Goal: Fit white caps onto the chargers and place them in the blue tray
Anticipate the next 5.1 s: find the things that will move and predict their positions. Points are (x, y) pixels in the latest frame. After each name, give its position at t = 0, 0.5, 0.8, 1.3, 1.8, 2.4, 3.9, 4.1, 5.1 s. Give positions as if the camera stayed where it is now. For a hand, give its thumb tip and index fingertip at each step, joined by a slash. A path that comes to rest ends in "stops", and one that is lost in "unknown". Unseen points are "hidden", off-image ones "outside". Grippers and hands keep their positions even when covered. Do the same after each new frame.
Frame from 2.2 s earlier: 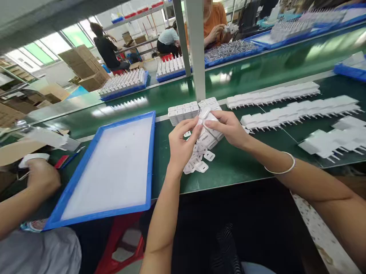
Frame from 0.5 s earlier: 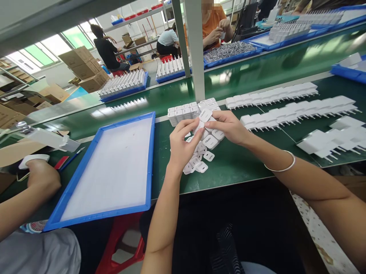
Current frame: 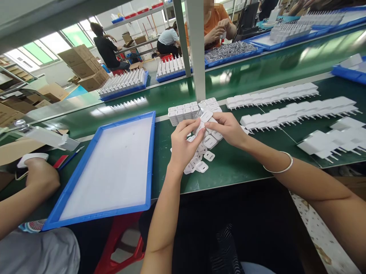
clear plastic sheet of white caps: (208, 131) (209, 132) (209, 132) (209, 132) (209, 132) (211, 134) (210, 139) (210, 139) (215, 118)
left hand: (205, 130)/(205, 122) (205, 130)/(205, 124) (204, 129)/(205, 125) (203, 129)/(203, 125) (204, 130)/(204, 124) (204, 130)/(206, 125) (201, 129)/(204, 126) (200, 126)/(203, 130) (202, 137)/(200, 148)
right hand: (203, 125)/(206, 129) (205, 123)/(215, 130) (207, 123)/(220, 129) (205, 123)/(209, 129) (205, 123)/(209, 129) (207, 124)/(210, 128) (200, 125)/(213, 134) (203, 128)/(217, 134) (214, 101)/(221, 116)

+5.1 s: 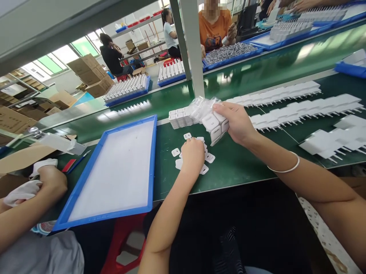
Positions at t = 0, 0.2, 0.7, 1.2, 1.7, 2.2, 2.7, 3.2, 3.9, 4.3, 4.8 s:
clear plastic sheet of white caps: (212, 121) (209, 123) (203, 133) (205, 136) (205, 136) (206, 141) (209, 144) (208, 145) (211, 149) (216, 143) (209, 134)
small white cap: hidden hidden hidden hidden hidden hidden hidden (190, 130) (187, 134) (170, 134) (192, 142)
left hand: (202, 139)/(200, 150) (199, 134)/(198, 141) (188, 126)/(190, 119) (203, 134)/(198, 121) (206, 139)/(197, 121) (207, 139)/(198, 124) (199, 131)/(200, 129) (189, 124)/(189, 136) (188, 126)/(192, 137) (170, 129)/(176, 132) (192, 136)/(194, 142)
right hand: (210, 105)/(219, 119) (208, 106)/(218, 121) (198, 141)/(196, 132) (196, 141)/(203, 137) (198, 138)/(203, 139) (199, 136)/(208, 140) (196, 143)/(209, 142) (202, 148)/(204, 147) (203, 150)/(209, 149) (207, 141)/(215, 141) (196, 126)/(217, 132)

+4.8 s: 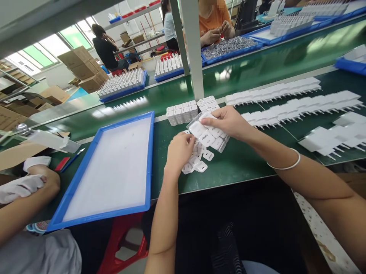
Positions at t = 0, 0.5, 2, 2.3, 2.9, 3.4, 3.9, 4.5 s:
clear plastic sheet of white caps: (209, 132) (204, 133) (209, 144) (208, 144) (227, 124) (215, 119) (208, 133) (207, 133)
small white cap: hidden hidden (197, 129) (194, 127) (174, 124) (187, 135) hidden hidden
left hand: (191, 134)/(193, 139) (198, 131)/(199, 115) (195, 128)/(194, 143) (192, 125)/(192, 136) (174, 126)/(177, 137) (191, 131)/(188, 139) (201, 132)/(201, 118) (199, 132)/(199, 119)
right hand: (196, 123)/(217, 129) (198, 142)/(199, 133) (200, 146)/(204, 145) (202, 147)/(205, 145) (226, 119)/(237, 123) (207, 109)/(214, 115) (196, 130)/(203, 133) (199, 131)/(201, 131)

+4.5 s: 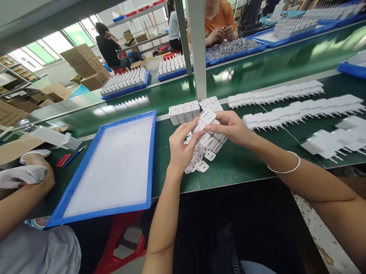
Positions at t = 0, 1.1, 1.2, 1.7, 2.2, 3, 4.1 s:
clear plastic sheet of white caps: (210, 132) (212, 135) (212, 134) (210, 133) (210, 135) (210, 140) (212, 139)
left hand: (202, 132)/(202, 119) (204, 132)/(208, 122) (204, 132)/(208, 122) (203, 128)/(205, 122) (200, 126)/(202, 124) (206, 131)/(204, 130) (195, 129)/(196, 141)
right hand: (203, 130)/(204, 130) (205, 125)/(213, 130) (207, 120)/(219, 130) (210, 126)/(217, 134) (206, 125)/(218, 134) (202, 137)/(207, 139) (203, 136)/(210, 137)

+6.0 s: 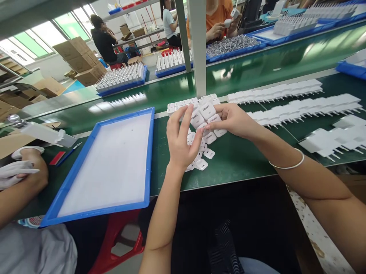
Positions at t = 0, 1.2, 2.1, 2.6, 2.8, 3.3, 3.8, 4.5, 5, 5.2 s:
clear plastic sheet of white caps: (206, 122) (209, 138) (231, 111) (214, 120) (210, 128) (208, 130) (210, 134) (212, 140) (236, 137) (222, 132)
small white cap: hidden (201, 126) (171, 125) hidden hidden hidden hidden hidden hidden hidden
small white cap: hidden hidden hidden hidden hidden (205, 118) (206, 121) (198, 124) (172, 129) (185, 131)
left hand: (202, 129)/(196, 109) (196, 126)/(200, 127) (168, 123)/(173, 132) (198, 135)/(195, 139) (202, 132)/(197, 115) (207, 133)/(202, 114) (204, 134)/(205, 117) (194, 121)/(187, 143) (175, 117)/(182, 126) (187, 117)/(192, 128)
right hand: (203, 131)/(202, 122) (199, 141)/(204, 139) (229, 113)/(236, 113) (205, 119)/(210, 119) (201, 125)/(205, 127) (199, 134)/(202, 131) (199, 135)/(205, 133) (202, 144)/(206, 142) (227, 137)/(234, 136) (217, 132)/(226, 132)

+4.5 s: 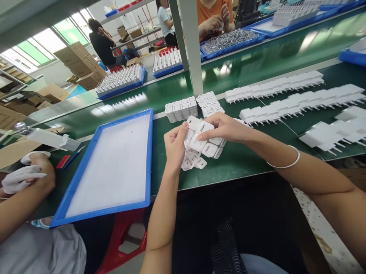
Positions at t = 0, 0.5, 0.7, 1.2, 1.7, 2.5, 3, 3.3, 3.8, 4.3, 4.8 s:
clear plastic sheet of white caps: (208, 139) (230, 136) (216, 131) (213, 145) (210, 128) (207, 134) (205, 132) (206, 129) (206, 129) (205, 132) (204, 132)
small white cap: (193, 124) (169, 130) (182, 131) (188, 132) hidden hidden hidden hidden hidden hidden hidden
left hand: (189, 122)/(184, 143) (171, 118)/(179, 126) (183, 117)/(189, 127) (184, 119)/(193, 130) (199, 144)/(193, 138) (198, 132)/(197, 118) (196, 130)/(196, 115) (193, 132)/(198, 114) (196, 135)/(201, 117) (197, 132)/(201, 120) (197, 131)/(198, 121)
right hand: (198, 144)/(202, 141) (221, 136)/(228, 135) (212, 131)/(221, 131) (203, 147)/(211, 146) (197, 124)/(207, 127) (199, 123)/(203, 131) (192, 125)/(203, 131) (193, 133)/(200, 131) (196, 130)/(199, 132) (199, 131)/(205, 134) (197, 130)/(215, 133)

